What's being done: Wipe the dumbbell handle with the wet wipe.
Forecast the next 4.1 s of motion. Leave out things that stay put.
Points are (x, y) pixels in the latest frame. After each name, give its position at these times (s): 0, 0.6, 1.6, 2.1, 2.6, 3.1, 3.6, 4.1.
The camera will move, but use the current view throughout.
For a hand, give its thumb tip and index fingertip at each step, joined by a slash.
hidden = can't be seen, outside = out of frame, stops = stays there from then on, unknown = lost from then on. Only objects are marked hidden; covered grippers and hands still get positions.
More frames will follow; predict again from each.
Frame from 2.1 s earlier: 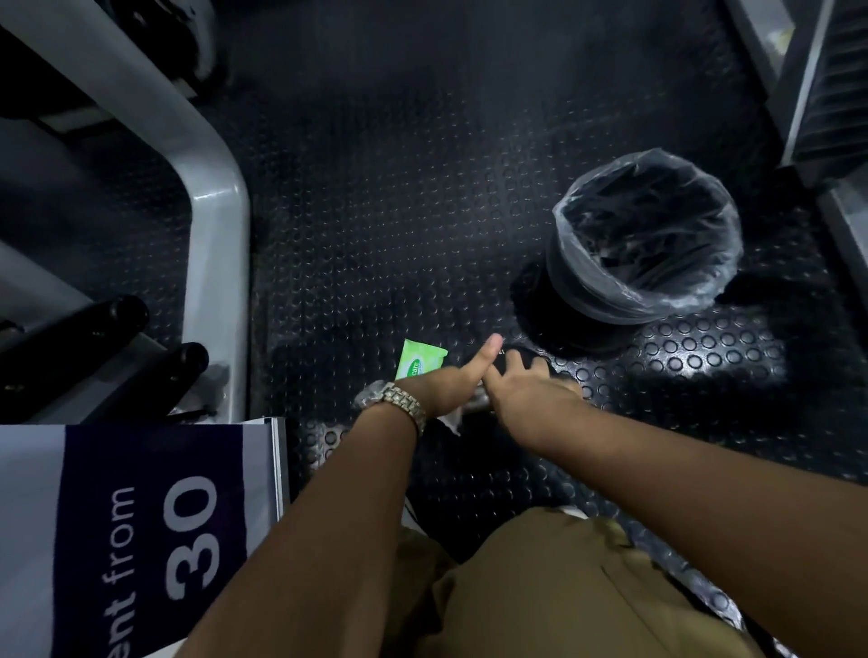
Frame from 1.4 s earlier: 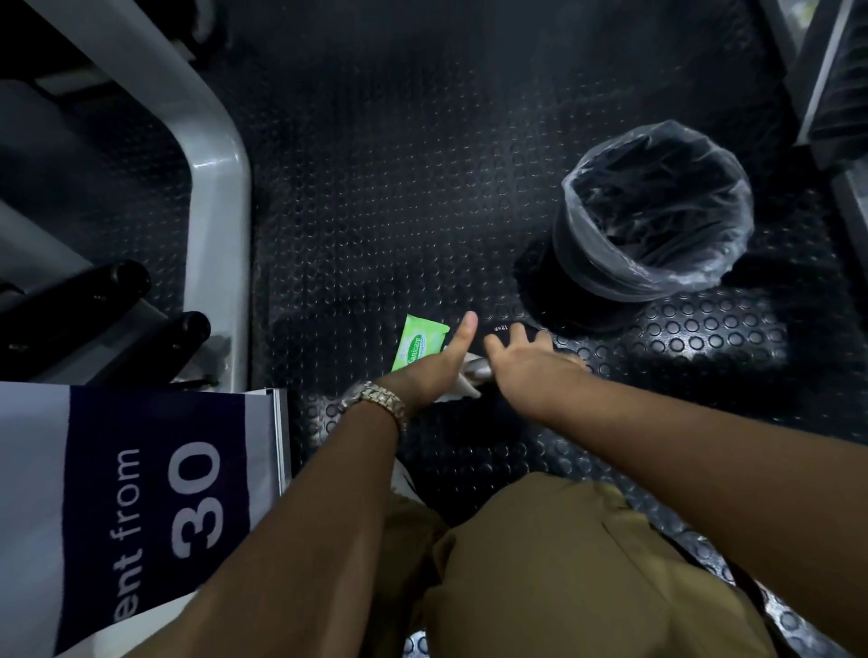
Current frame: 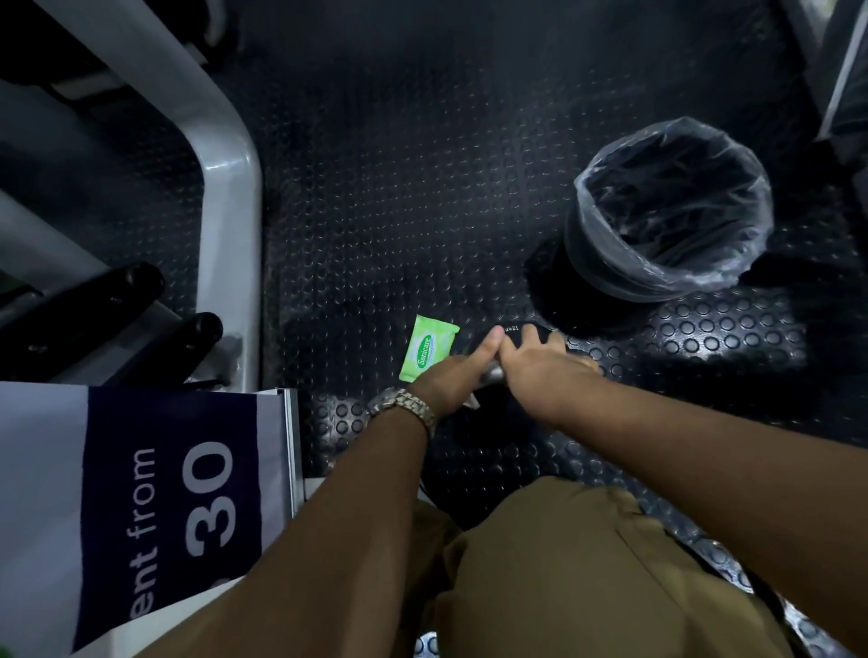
left hand: (507, 320)/(517, 372) (505, 320)/(499, 379) (514, 322)/(511, 380) (523, 309)/(510, 365) (515, 320)/(510, 375) (511, 329)/(501, 374) (521, 314)/(495, 373) (511, 312)/(491, 358)

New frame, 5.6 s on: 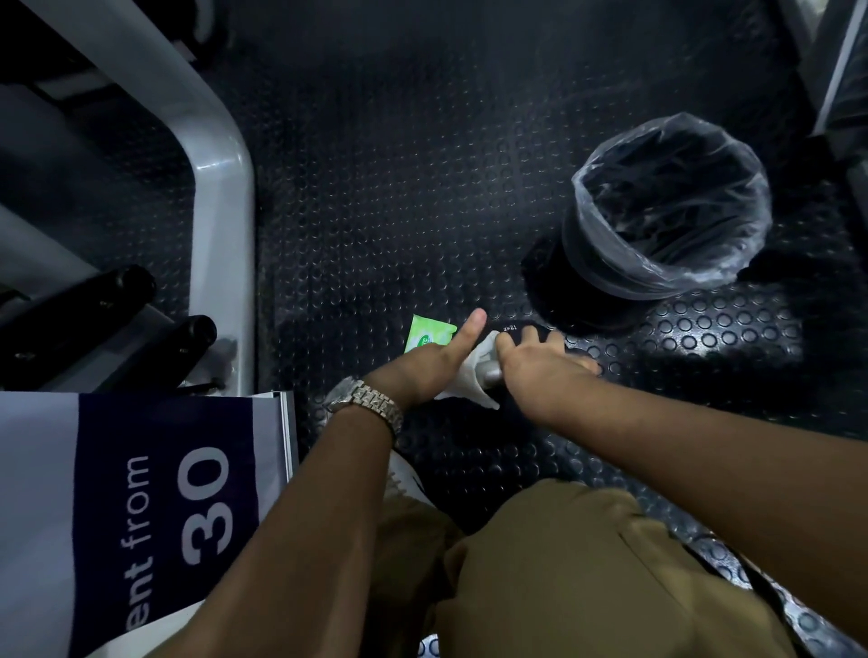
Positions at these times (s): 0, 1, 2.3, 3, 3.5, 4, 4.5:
white wet wipe: (469, 376) (475, 381) (469, 399) (476, 387) stops
left hand: (486, 322)/(475, 362) (493, 324)/(476, 353) (506, 323)/(488, 374) (501, 347)/(491, 345) (503, 308)/(472, 351) (518, 297)/(496, 366) (495, 317)/(487, 324)
right hand: (545, 413)/(509, 354) (536, 418)/(505, 349) (537, 413)/(505, 338) (535, 418)/(507, 340) (537, 417)/(507, 344) (532, 415)/(506, 343) (525, 418)/(504, 341)

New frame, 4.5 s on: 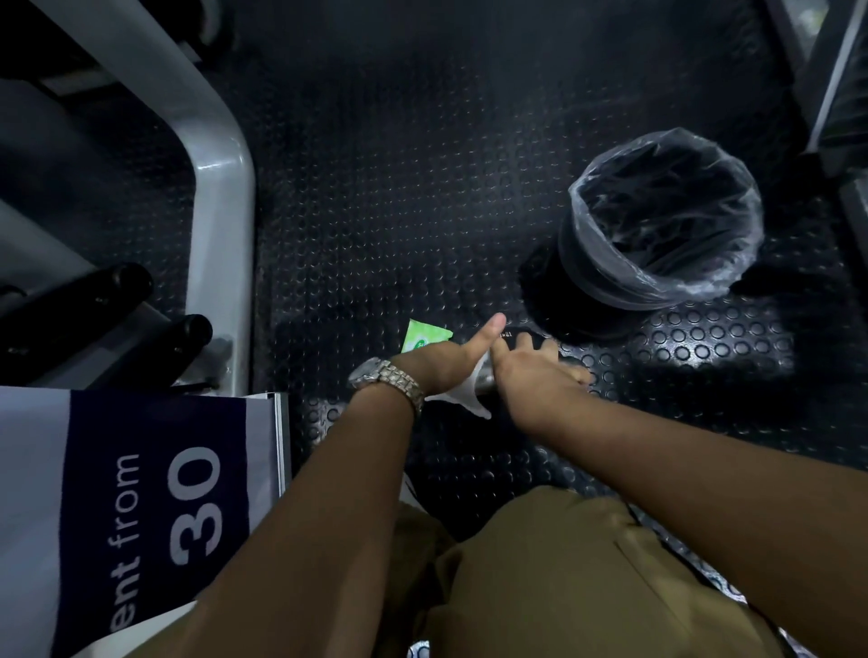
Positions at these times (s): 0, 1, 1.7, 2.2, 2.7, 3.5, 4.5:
white wet wipe: (468, 388) (470, 401) (470, 394) (471, 380) (474, 381) (439, 411) (481, 364)
left hand: (490, 323)/(482, 330) (491, 359)/(471, 352) (498, 349)/(473, 354) (485, 319)/(472, 366) (487, 323)/(481, 378) (501, 324)/(476, 385) (499, 330)/(483, 381)

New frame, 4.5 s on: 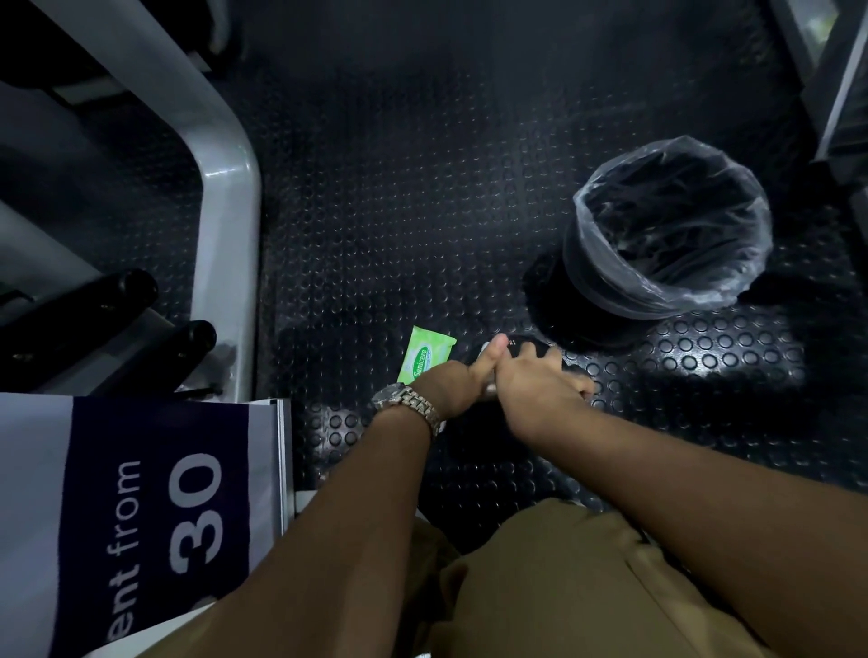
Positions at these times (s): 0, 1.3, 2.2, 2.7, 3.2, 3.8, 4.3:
white wet wipe: (484, 373) (460, 404) (465, 406) (463, 405) stops
left hand: (503, 339)/(486, 390) (399, 352)/(467, 357) (416, 342)/(479, 356) (407, 345)/(470, 357) (404, 346)/(474, 357) (421, 336)/(479, 354) (412, 343)/(479, 354)
right hand: (512, 426)/(499, 357) (531, 433)/(508, 363) (533, 427)/(508, 364) (534, 434)/(510, 365) (536, 431)/(509, 368) (531, 436)/(508, 365) (527, 439)/(509, 366)

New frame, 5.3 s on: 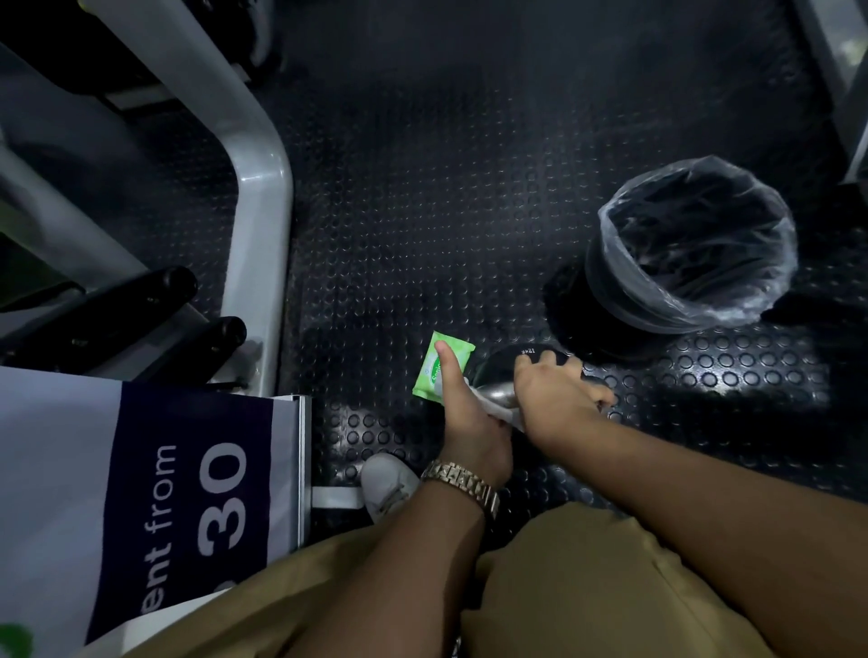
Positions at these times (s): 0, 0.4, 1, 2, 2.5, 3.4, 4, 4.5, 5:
white wet wipe: (486, 404) (479, 403) (475, 397) (464, 395) (486, 407) (523, 389) (530, 395) (549, 393) (547, 393)
left hand: (452, 338)/(499, 357) (437, 336)/(505, 362) (437, 355)/(487, 362) (427, 350)/(487, 364) (471, 354)/(514, 385) (489, 369)/(503, 384) (475, 428)/(471, 398) (496, 411)/(490, 384) (496, 403)/(487, 379)
right hand: (537, 433)/(528, 371) (526, 433)/(526, 369) (531, 423)/(527, 369) (538, 422)/(527, 374) (544, 421)/(527, 372) (499, 467)/(500, 390) (530, 464)/(534, 379) (557, 470)/(551, 388) (542, 476)/(543, 391)

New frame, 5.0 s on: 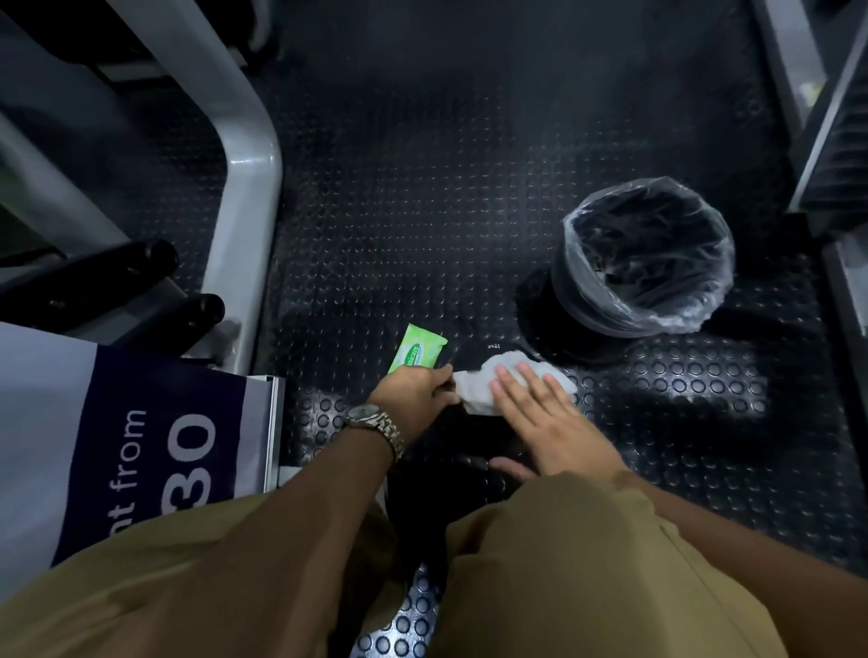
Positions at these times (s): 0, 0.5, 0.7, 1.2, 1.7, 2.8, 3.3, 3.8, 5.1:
white wet wipe: (503, 383) (504, 382) (478, 383) (473, 379) (478, 388) (503, 380) (496, 376) (495, 381) (485, 385)
right hand: (492, 458)/(499, 380) (499, 444)/(516, 365) (462, 423)/(472, 347) (459, 425)/(472, 346) (466, 444)/(474, 363) (494, 461)/(502, 380) (488, 441)/(503, 364) (487, 425)/(506, 352) (480, 448)/(482, 375)

